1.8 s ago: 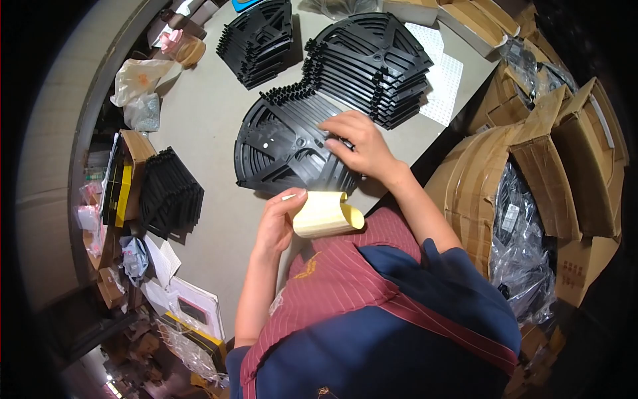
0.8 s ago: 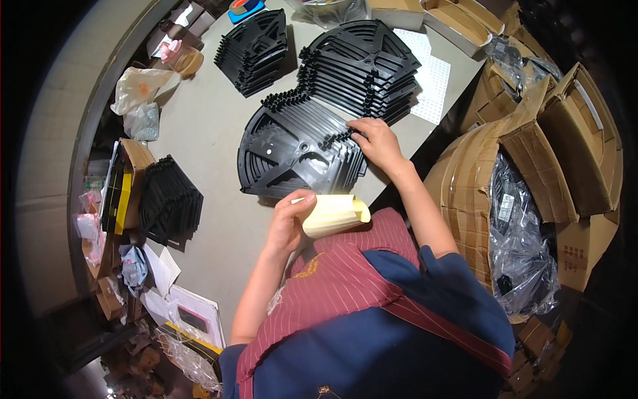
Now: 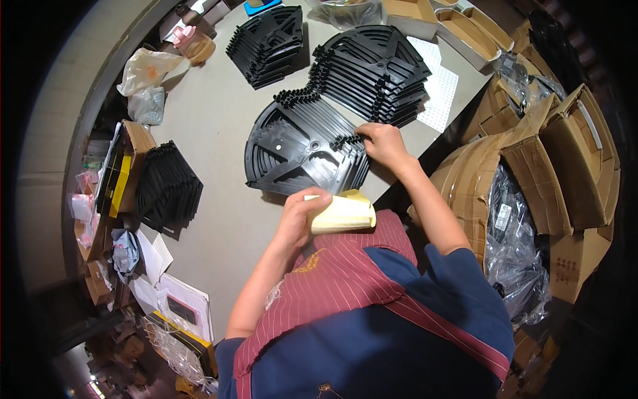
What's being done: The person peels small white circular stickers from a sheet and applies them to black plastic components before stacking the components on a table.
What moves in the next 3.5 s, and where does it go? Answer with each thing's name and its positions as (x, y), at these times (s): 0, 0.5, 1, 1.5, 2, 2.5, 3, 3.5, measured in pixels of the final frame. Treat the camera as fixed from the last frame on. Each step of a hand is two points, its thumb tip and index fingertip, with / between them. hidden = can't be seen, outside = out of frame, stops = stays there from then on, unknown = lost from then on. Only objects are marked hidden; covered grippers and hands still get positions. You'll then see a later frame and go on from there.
yellow sticker backing sheet: (342, 212) (339, 212) (292, 203) (294, 201) (280, 220) (275, 239) (274, 197) (260, 190)
stack of black plastic components: (305, 146) (301, 145) (252, 140) (255, 141) (245, 146) (231, 145) (231, 143) (218, 141)
left hand: (327, 198)/(331, 197) (320, 196)/(324, 196) (268, 186)/(272, 185) (274, 185)/(278, 185) (249, 219)/(255, 213) (246, 244)/(247, 235) (256, 185)/(259, 185) (240, 177)/(244, 177)
right hand: (366, 138)/(357, 132) (365, 180)/(352, 132) (322, 147)/(310, 130) (318, 141)/(311, 134) (317, 165)/(284, 143) (303, 164)/(270, 139) (289, 163)/(279, 118) (279, 155)/(257, 120)

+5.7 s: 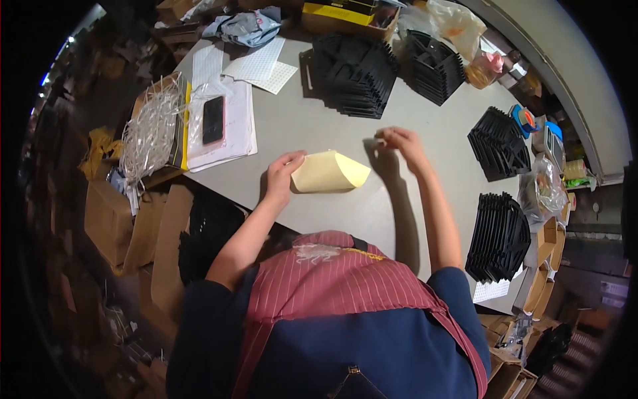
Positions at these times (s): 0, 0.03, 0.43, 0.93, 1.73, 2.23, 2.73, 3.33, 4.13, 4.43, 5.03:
yellow sticker backing sheet: (329, 172) (330, 172) (381, 172) (385, 155) (313, 179) (305, 173) (241, 49) (204, 69) stops
stack of black plastic components: (354, 74) (354, 74) (354, 74) (354, 74) (354, 74) (354, 74) (354, 74) (354, 74) (358, 75) (362, 75) (351, 161)
left hand: (304, 159)/(307, 156) (302, 159)/(306, 156) (346, 178)/(350, 172) (322, 195)/(337, 190) (269, 169)/(280, 154) (285, 149)/(289, 136) (227, 69)/(226, 67) (229, 76)/(242, 78) (339, 73)/(332, 77) (347, 75)/(332, 75) (258, 75)/(236, 71)
right hand: (390, 132)/(388, 138) (386, 138)/(379, 147) (413, 166)/(383, 167) (409, 156)/(399, 151) (365, 186)/(366, 192) (351, 200)/(347, 196) (388, 178)/(389, 172) (389, 177)/(391, 169) (391, 130)/(405, 120) (361, 87)/(373, 71) (353, 193)/(365, 167)

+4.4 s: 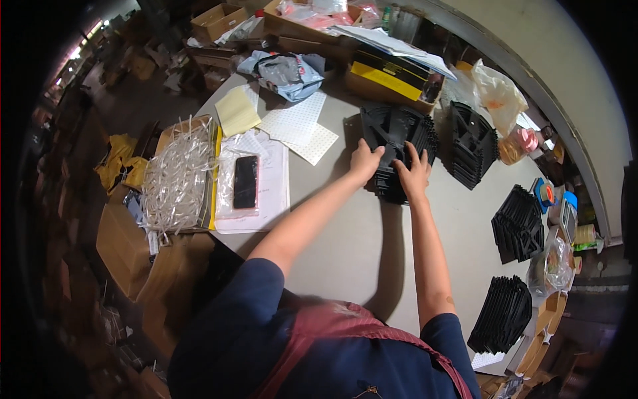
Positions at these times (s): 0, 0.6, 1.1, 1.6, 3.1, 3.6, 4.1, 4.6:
stack of black plastic components: (398, 150) (377, 245) (374, 257) (384, 277) stops
white round-sticker sheet: (294, 119) (296, 119) (310, 151) (373, 306) (311, 255) (291, 237) (327, 250) (359, 282)
black fan-shaped plastic component: hidden (375, 242) (371, 251) hidden (376, 240) (395, 245) (431, 288) (444, 299)
left hand: (383, 148)/(367, 144) (289, 131)/(265, 121) (308, 154)/(308, 137) (361, 312)/(373, 283) (281, 258)/(288, 246) (253, 262)/(256, 244) (284, 261)/(292, 247) (327, 287)/(334, 275)
right hand: (395, 163)/(409, 145) (377, 279)/(392, 256) (384, 278)/(409, 256) (376, 305)/(398, 267) (379, 214)/(395, 212) (403, 235)/(415, 241) (448, 272)/(446, 275) (396, 285)/(404, 272)

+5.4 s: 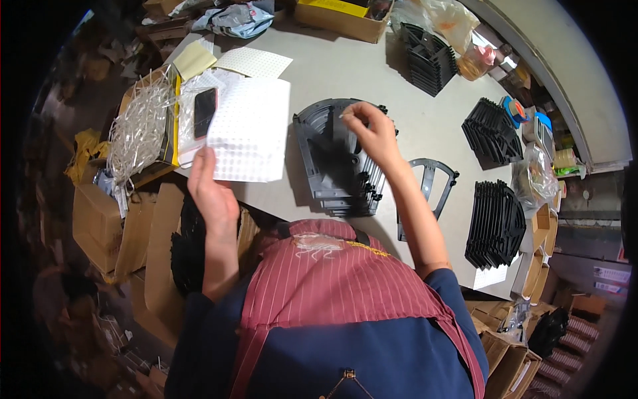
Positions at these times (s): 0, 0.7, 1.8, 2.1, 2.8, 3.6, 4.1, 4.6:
white round-sticker sheet: (248, 130) (249, 136) (321, 139) (309, 141) (306, 176) (312, 149) (315, 174) (304, 195)
black fan-shaped plastic component: (335, 148) (336, 150) (423, 193) (422, 195) (428, 197) stops
left hand: (206, 150)/(217, 143) (206, 152)/(218, 143) (288, 150)/(290, 137) (273, 150)/(278, 139) (297, 177)/(299, 154) (300, 174)/(305, 150) (268, 173)/(260, 139) (295, 180)/(290, 173)
right hand: (347, 117)/(348, 118) (331, 134)/(352, 141) (419, 186)/(432, 193) (424, 185)/(438, 191) (316, 203)/(328, 136) (321, 183)/(335, 132) (342, 176)/(329, 163) (337, 182)/(333, 176)

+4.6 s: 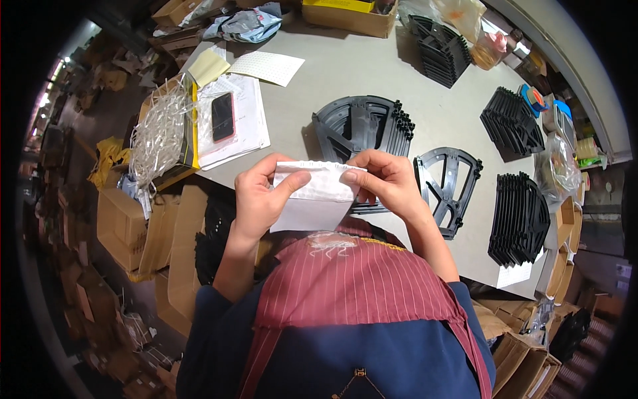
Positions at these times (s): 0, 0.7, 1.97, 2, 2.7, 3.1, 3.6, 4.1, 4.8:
white round-sticker sheet: (316, 192) (293, 190) stops
black fan-shaped plastic component: (356, 132) (356, 132) (402, 144) (417, 151) (446, 182) (446, 182) (446, 182) hidden hidden
black fan-shaped plastic component: hidden hidden (356, 148) (356, 148) (356, 148) (357, 146) (461, 178) (446, 190) (452, 186)
left hand: (306, 177)/(301, 170) (295, 170)/(291, 164) (278, 163)/(279, 160) stops
right hand: (348, 177)/(346, 172) (335, 164)/(329, 158) (407, 135)/(418, 146) (418, 139)/(429, 150) (361, 127)/(360, 120) (353, 133)/(373, 135) (463, 163)/(460, 175) (433, 167)/(452, 176) (368, 129)/(384, 121)

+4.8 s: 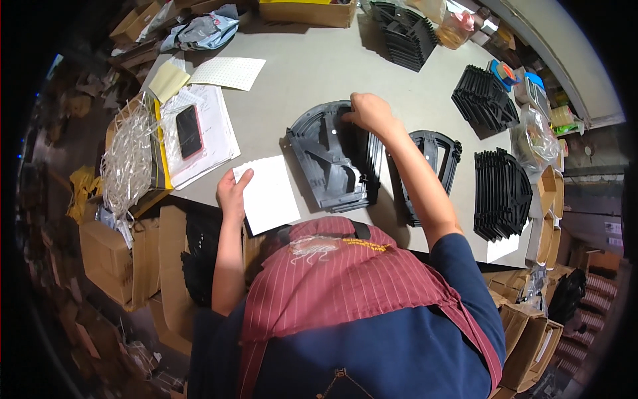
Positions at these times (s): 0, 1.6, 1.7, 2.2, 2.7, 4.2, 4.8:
white round-sticker sheet: (267, 194) (289, 195) (279, 188) (274, 191) (269, 188) (268, 182) (298, 197)
black fan-shaped plastic component: (329, 152) (425, 169) (425, 169) (425, 169) hidden hidden hidden
black fan-shaped plastic component: hidden (334, 135) (334, 135) (333, 153) (408, 156) hidden hidden
black fan-shaped plastic component: hidden hidden hidden hidden (337, 150) (417, 168) (427, 169)
left hand: (251, 172)/(249, 168) (284, 172)/(285, 164) (264, 162)/(267, 156) (258, 168)/(259, 163) (249, 166)/(250, 161) (236, 162)/(244, 160) (297, 175)/(298, 169)
right hand: (339, 123)/(354, 112) (322, 163)/(314, 157) (333, 131)/(329, 123) (335, 128)/(358, 127) (408, 148)/(421, 156) (417, 158)/(438, 168) (327, 170)/(322, 161)

